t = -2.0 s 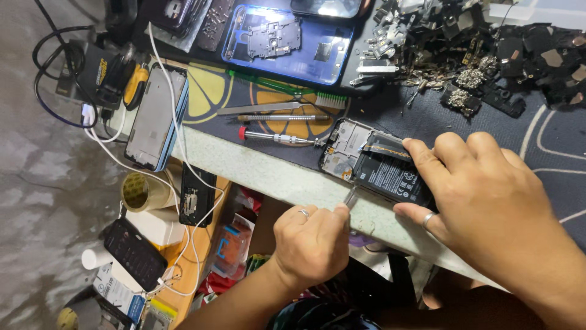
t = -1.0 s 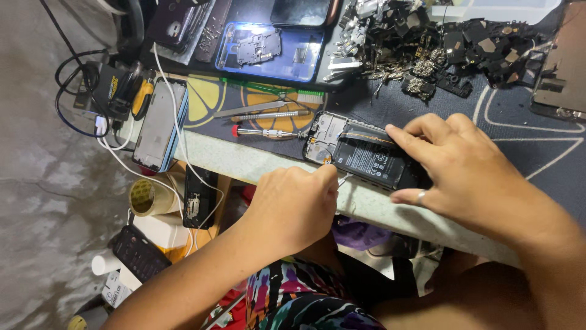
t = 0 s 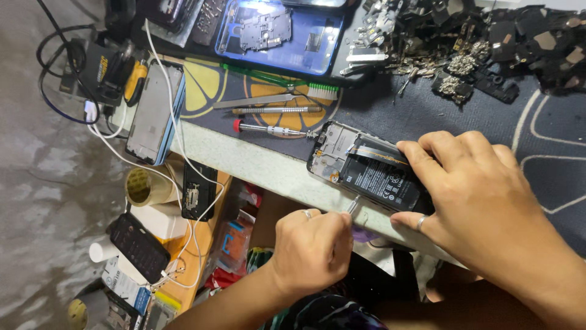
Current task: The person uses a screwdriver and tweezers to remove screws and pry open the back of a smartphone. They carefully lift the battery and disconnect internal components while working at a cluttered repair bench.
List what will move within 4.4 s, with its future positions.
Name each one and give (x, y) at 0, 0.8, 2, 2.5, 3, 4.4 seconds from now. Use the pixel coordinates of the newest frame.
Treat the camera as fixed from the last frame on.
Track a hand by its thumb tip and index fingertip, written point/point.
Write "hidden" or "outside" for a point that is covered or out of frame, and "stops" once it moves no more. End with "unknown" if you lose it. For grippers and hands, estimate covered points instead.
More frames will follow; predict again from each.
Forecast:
thin metal pry tool: (353, 206) (348, 212) (353, 215) (354, 219) (367, 227) (351, 221)
left hand: (347, 225)/(343, 227) (330, 237)/(335, 220) (343, 228)/(341, 235) (346, 230)/(345, 238) (356, 241)/(346, 252) (345, 237)/(340, 242)
right hand: (399, 223)/(408, 145) (397, 218)/(406, 143) (395, 225)/(397, 146) (399, 225)/(397, 148) (405, 228)/(399, 149) (412, 230)/(399, 153)

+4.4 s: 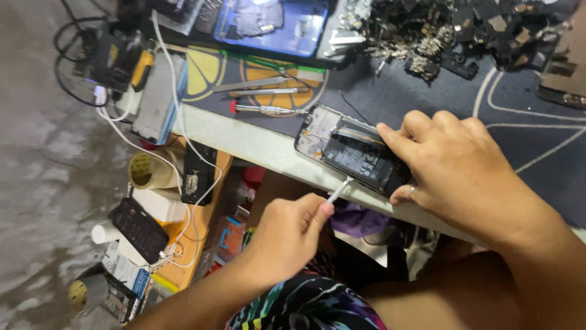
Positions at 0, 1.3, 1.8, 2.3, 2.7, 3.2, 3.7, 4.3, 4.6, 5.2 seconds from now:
opened smartphone chassis: (353, 151) (348, 148) (352, 147) (351, 146) (347, 144) (342, 135) (337, 145) stops
black phone battery: (360, 156) (357, 152) (360, 148) (359, 148) (351, 144) (348, 135) (346, 147) stops
thin metal pry tool: (337, 192) (343, 190) (316, 174) (317, 173) (315, 168) (316, 163) (317, 177) (322, 177) (328, 179) (323, 177)
left hand: (330, 206)/(326, 213) (334, 205)/(334, 210) (310, 184)/(312, 190) (313, 183)/(311, 191) (308, 180)/(307, 188) (309, 171)/(298, 188) (310, 184)/(304, 200) (318, 182)/(308, 202) (326, 184)/(313, 204) (320, 186)/(304, 205)
right hand: (393, 201)/(381, 129) (396, 199)/(381, 127) (387, 159)/(408, 134) (425, 167)/(399, 152) (352, 185)/(365, 133) (349, 162)/(361, 126) (346, 174)/(358, 143) (347, 172)/(358, 142) (361, 191)/(363, 128) (376, 186)/(371, 139)

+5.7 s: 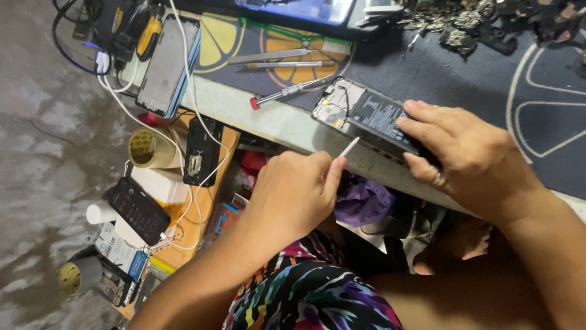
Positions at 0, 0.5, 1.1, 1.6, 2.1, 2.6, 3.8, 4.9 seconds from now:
opened smartphone chassis: (371, 119) (373, 124) (378, 121) (381, 124) (380, 131) (378, 132) (358, 125) (368, 129)
black phone battery: (384, 119) (384, 120) (385, 116) (391, 121) (391, 128) (388, 129) (369, 129) (376, 134)
thin metal pry tool: (348, 149) (318, 128) (356, 123) (360, 127) (358, 134) (353, 142) (343, 167) (362, 182)
left hand: (345, 159)/(325, 177) (312, 133)/(311, 123) (347, 111)/(334, 109) (360, 110)/(335, 112) (362, 112)/(326, 121) (345, 118)/(325, 122) (315, 189)/(320, 170) (350, 197)/(348, 190)
right hand: (409, 157)/(406, 121) (410, 154)/(408, 120) (413, 153)/(410, 120) (416, 156)/(409, 123) (414, 166)/(410, 129) (413, 162)/(408, 130) (398, 174)/(392, 127) (408, 164)/(405, 137)

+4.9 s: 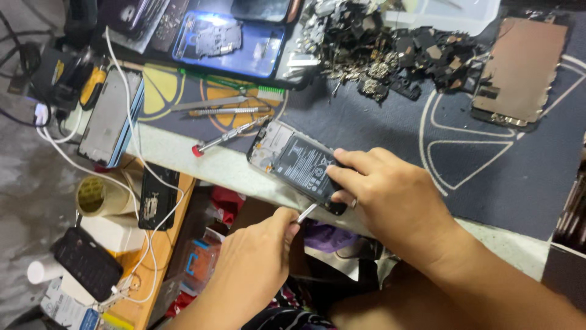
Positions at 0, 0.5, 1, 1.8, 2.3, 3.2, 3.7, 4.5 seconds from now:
opened smartphone chassis: (300, 166) (301, 175) (303, 175) (307, 173) (309, 177) (303, 173) (306, 168) (299, 169)
black phone battery: (309, 170) (309, 177) (311, 177) (315, 176) (317, 178) (315, 173) (315, 170) (314, 151)
thin metal pry tool: (305, 214) (304, 230) (305, 240) (308, 237) (293, 220) (295, 211) (297, 217) (303, 208)
left hand: (294, 230)/(293, 222) (294, 245)/(293, 256) (288, 262)/(300, 273) (290, 259)/(294, 275) (280, 240)/(284, 257) (280, 233)/(288, 244) (286, 241)/(294, 261) (289, 239)/(296, 260)
right hand: (339, 195)/(334, 171) (343, 196)/(341, 175) (346, 198)/(336, 163) (356, 196)/(340, 158) (352, 199)/(340, 158) (352, 197)/(336, 158) (345, 193)/(339, 153) (334, 165)/(340, 152)

